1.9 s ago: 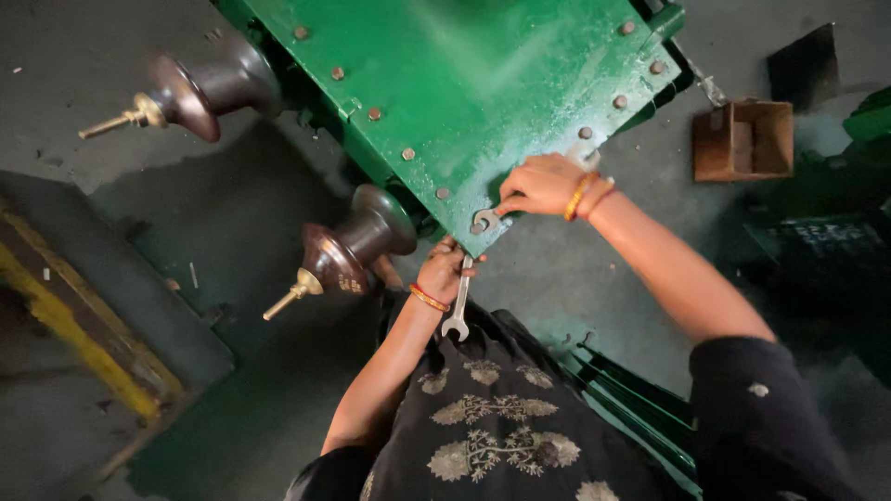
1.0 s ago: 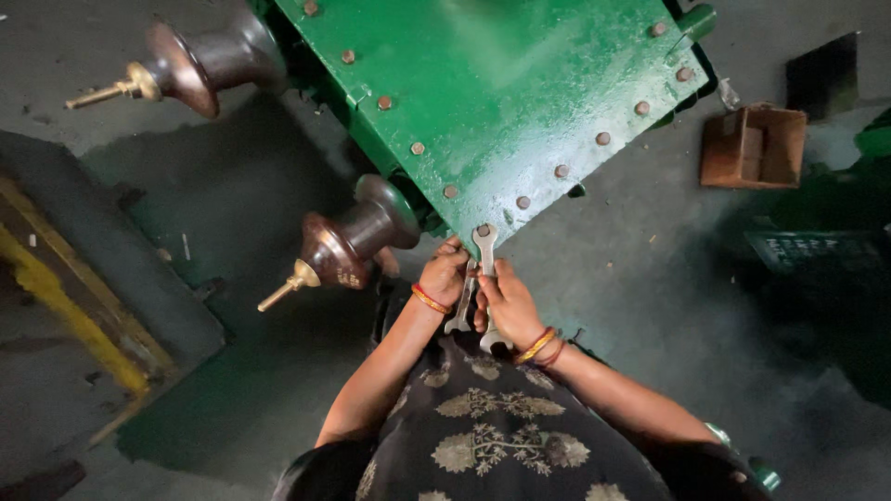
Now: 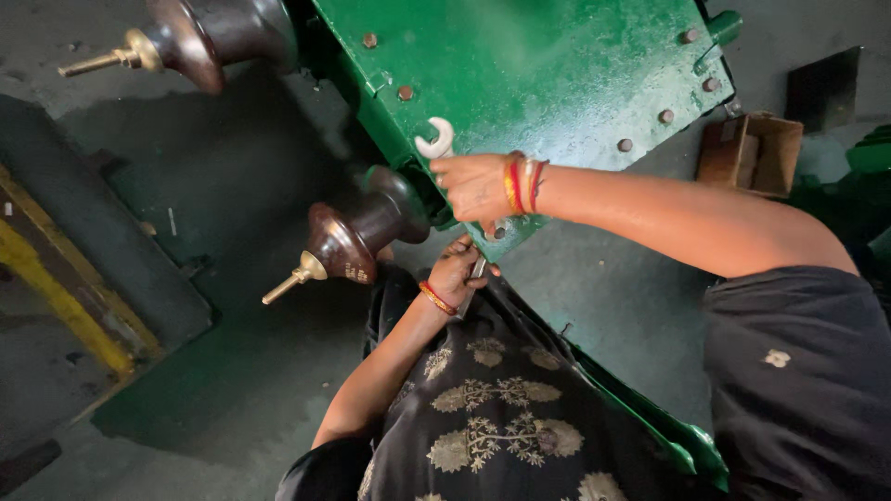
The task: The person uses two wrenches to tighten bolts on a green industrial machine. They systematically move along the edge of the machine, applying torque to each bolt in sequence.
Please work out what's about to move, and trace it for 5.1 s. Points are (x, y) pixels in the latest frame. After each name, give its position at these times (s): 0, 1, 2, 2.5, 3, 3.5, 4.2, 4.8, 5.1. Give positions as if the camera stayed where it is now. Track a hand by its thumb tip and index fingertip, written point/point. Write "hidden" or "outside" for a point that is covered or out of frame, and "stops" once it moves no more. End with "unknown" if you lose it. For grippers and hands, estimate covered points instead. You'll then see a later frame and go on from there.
large silver open-ended wrench: (465, 182) (547, 150) (533, 174) (555, 241) (507, 156) (555, 214) (546, 156) (557, 190) (540, 266)
left hand: (480, 250)/(486, 237) (477, 251)/(494, 226) (464, 200)/(496, 212) (460, 202)/(493, 214) (501, 225)/(496, 231) (505, 220)/(502, 223) (514, 237)/(514, 227) (511, 227)/(511, 226) (481, 207)/(500, 222)
right hand: (500, 232)/(494, 202) (522, 207)/(534, 186) (500, 212)/(520, 191) (524, 237)/(522, 217) (503, 208)/(508, 190) (515, 219)/(529, 209) (528, 193)/(516, 195) (536, 209)/(509, 206) (528, 263)/(525, 236)

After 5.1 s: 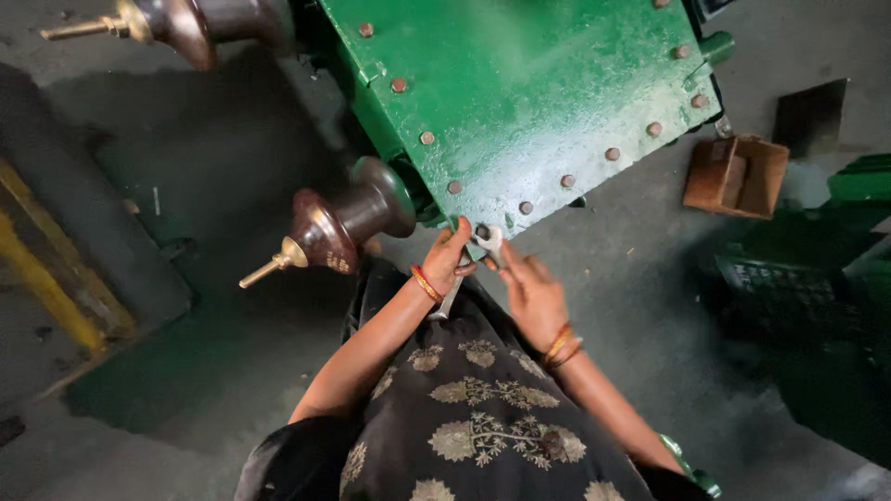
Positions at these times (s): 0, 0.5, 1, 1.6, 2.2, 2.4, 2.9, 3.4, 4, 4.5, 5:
large silver open-ended wrench: (515, 278) (505, 167) (511, 280) (520, 167) (533, 277) (583, 245) (551, 283) (469, 293) (442, 203) (555, 236) (508, 180)
small silver open-ended wrench: (452, 287) (454, 288) (453, 289) (458, 290) (456, 289) (452, 288) (457, 285) (460, 280) (464, 295) (467, 308) (468, 306)
left hand: (462, 216)/(481, 233) (476, 225)/(487, 237) (472, 221)/(486, 240) (478, 222)/(489, 240) (475, 220)/(489, 240) (470, 221)/(487, 236) (460, 219)/(496, 232) (428, 217)/(480, 217) (446, 245)/(481, 248) (446, 239)/(478, 237) (464, 244)/(492, 249)
right hand: (504, 275)/(502, 247) (503, 202)/(490, 214) (507, 283)/(497, 257) (510, 213)/(502, 212) (515, 271)/(513, 245) (563, 244)/(567, 222) (554, 308)/(546, 306) (457, 309)/(455, 303) (432, 183)/(412, 178) (585, 238)/(571, 231) (521, 169)/(510, 171)

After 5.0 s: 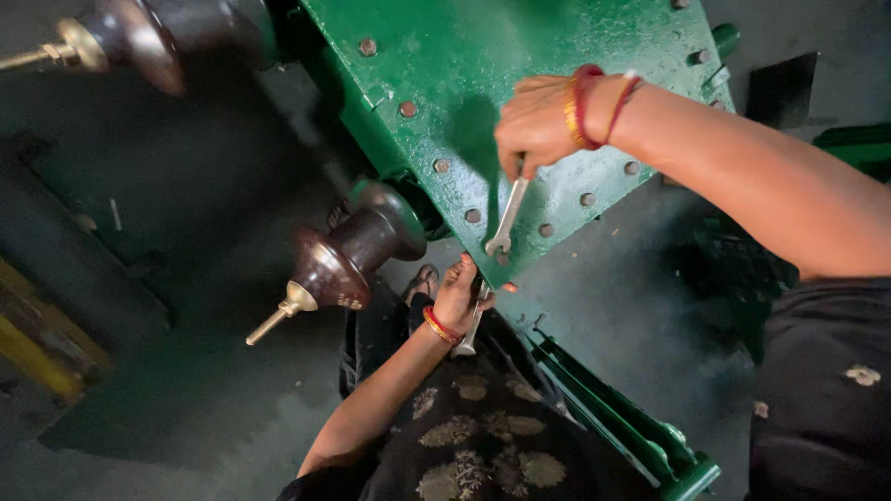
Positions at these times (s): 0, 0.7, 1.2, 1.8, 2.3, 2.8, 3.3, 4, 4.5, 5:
large silver open-ended wrench: (518, 192) (433, 239) (489, 201) (547, 176) (498, 186) (430, 247) (464, 211) (498, 178) (528, 213) (533, 265)
small silver open-ended wrench: (475, 317) (473, 327) (475, 310) (474, 308) (469, 317) (470, 326) hidden hidden (461, 284) hidden
left hand: (466, 253)/(496, 256) (459, 260)/(484, 265) (458, 241)/(491, 247) (466, 225)/(488, 249) (495, 262)/(485, 270) (504, 272)/(497, 280) (492, 258)/(493, 275) (489, 223)/(489, 224) (465, 198)/(466, 204) (475, 218)/(484, 225)
right hand: (532, 181)/(519, 181) (441, 259)/(434, 240) (493, 210)/(492, 184) (545, 195)/(583, 145) (514, 205)/(508, 168) (429, 251)/(424, 246) (484, 228)/(457, 191) (504, 192)/(508, 144) (525, 225)/(554, 216) (528, 276)/(557, 281)

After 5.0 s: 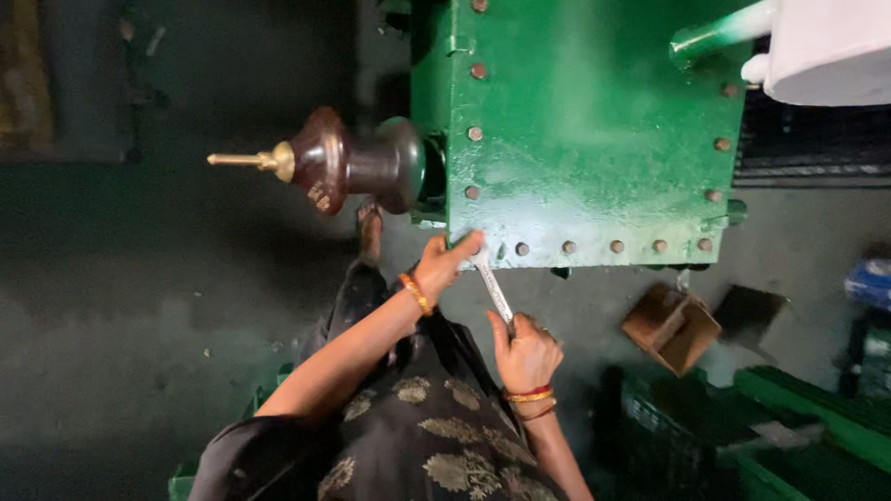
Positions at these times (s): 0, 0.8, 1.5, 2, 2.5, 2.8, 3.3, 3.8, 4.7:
large silver open-ended wrench: (501, 305) (534, 253) (522, 262) (556, 333) (499, 319) (479, 311) (462, 331) (432, 312) (512, 317)
left hand: (478, 235)/(481, 248) (491, 260)/(486, 258) (477, 232)/(472, 230) (455, 236)/(459, 274) (486, 269)/(483, 264) (486, 261)/(488, 255) (470, 262)/(490, 278) (464, 284)/(482, 289) (489, 279)/(489, 268)
right hand: (492, 311)/(513, 332) (534, 258)/(574, 252) (514, 267)/(546, 280) (565, 344)/(581, 362) (501, 336)/(501, 362) (470, 327)/(468, 362) (466, 341)/(436, 385) (404, 329)/(389, 334) (525, 327)/(540, 360)

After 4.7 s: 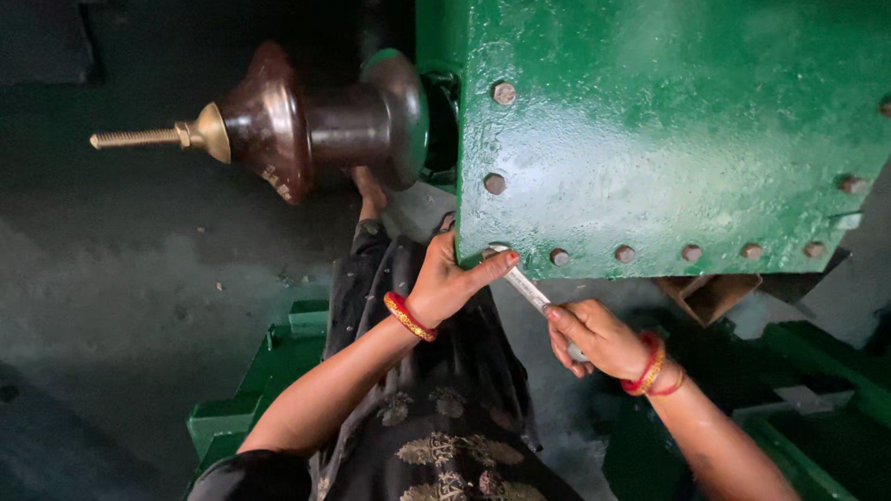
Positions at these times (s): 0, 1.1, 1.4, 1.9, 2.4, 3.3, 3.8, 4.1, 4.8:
large silver open-ended wrench: (536, 296) (493, 308) (479, 311) (467, 304) (458, 301) (566, 262) (574, 209) (563, 181) (567, 168)
left hand: (512, 262)/(513, 246) (517, 247)/(507, 240) (515, 248)/(506, 239) (514, 244)/(508, 238) (502, 253)/(506, 247) (465, 159)/(490, 143) (461, 164)/(490, 144) (460, 162)/(488, 144) (460, 174)/(468, 166)
right hand: (551, 310)/(565, 348) (494, 320)/(493, 358) (483, 312)/(474, 355) (476, 309)/(450, 345) (465, 312)/(427, 339) (575, 267)/(542, 274) (564, 202)/(574, 223) (550, 179)/(571, 189) (541, 175)/(587, 173)

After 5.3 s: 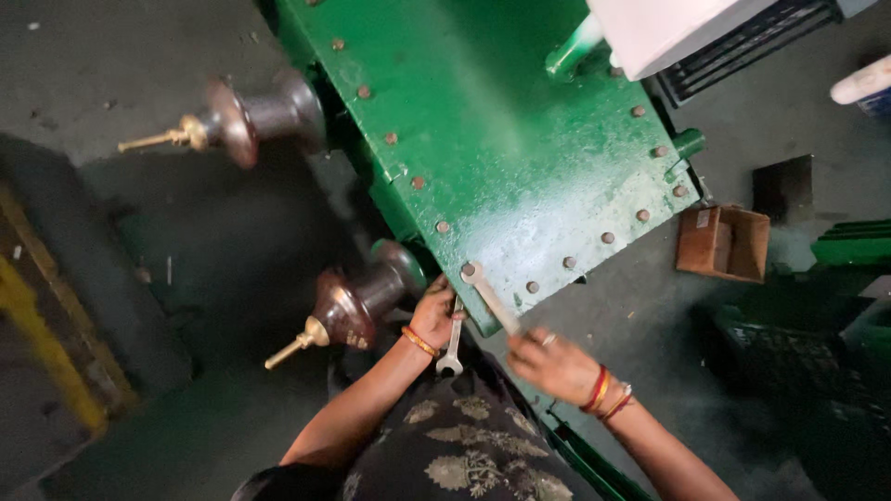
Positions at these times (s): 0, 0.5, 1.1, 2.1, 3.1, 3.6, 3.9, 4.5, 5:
large silver open-ended wrench: (501, 312) (412, 261) (526, 281) (519, 242) (409, 246) (474, 227) (534, 231) (516, 237) (515, 241)
small silver open-ended wrench: (455, 333) (452, 326) (453, 328) (448, 328) (444, 320) (443, 319) (441, 324) (431, 327) (429, 319)
left hand: (458, 290)/(463, 270) (411, 276)/(454, 268) (450, 261)/(463, 270) (437, 257)/(462, 266) (419, 254)/(457, 262) (444, 244)/(466, 258) (471, 264)/(470, 259) (469, 250)/(464, 257) (466, 233)/(462, 230)
right hand: (529, 362)/(509, 355) (350, 280)/(351, 273) (538, 311)/(547, 280) (538, 215)/(561, 208) (358, 265)/(363, 250) (461, 181)/(506, 194) (563, 176)/(582, 202) (533, 194)/(550, 212) (517, 227)/(539, 241)

